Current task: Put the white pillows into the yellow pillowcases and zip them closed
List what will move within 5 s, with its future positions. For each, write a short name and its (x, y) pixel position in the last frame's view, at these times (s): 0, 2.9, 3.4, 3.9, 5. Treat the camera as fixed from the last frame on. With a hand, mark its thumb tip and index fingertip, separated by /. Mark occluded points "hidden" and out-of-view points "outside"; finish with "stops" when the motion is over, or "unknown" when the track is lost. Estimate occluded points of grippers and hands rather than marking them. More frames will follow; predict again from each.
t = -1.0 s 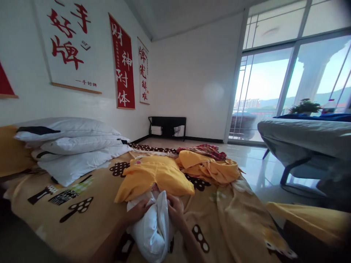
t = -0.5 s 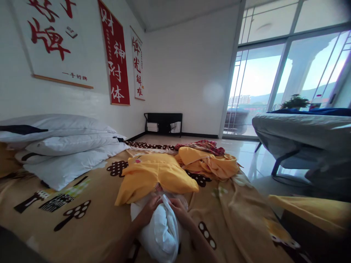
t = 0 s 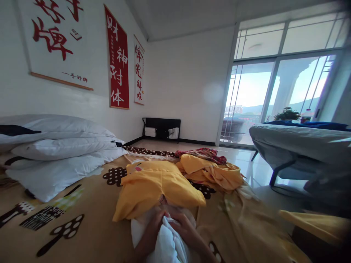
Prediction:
white pillow: (166, 239) (144, 235) (140, 258) outside (173, 240)
yellow pillowcase: (156, 186) (147, 193) (144, 198) (147, 197) (149, 192)
left hand: (167, 225)/(169, 218) (130, 216)/(131, 215) (126, 234)/(132, 225) (133, 225)/(135, 215) (125, 235)/(127, 222)
right hand: (170, 223)/(168, 218) (140, 208)/(138, 213) (150, 222)/(152, 231) outside/(155, 251) (166, 224)/(157, 206)

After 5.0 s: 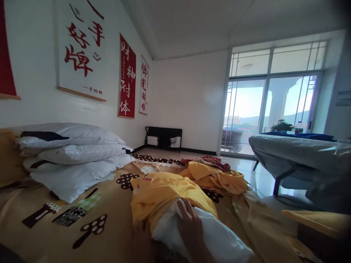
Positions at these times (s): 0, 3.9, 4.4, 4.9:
white pillow: (195, 230) (178, 211) (163, 224) (185, 228)
yellow pillowcase: (167, 191) (154, 185) (176, 168) (223, 199)
left hand: (148, 229)/(149, 218) (161, 217)/(160, 223) unknown
right hand: (186, 218)/(177, 202) (182, 194)/(180, 188) (151, 211)/(148, 214) (183, 205)/(181, 203)

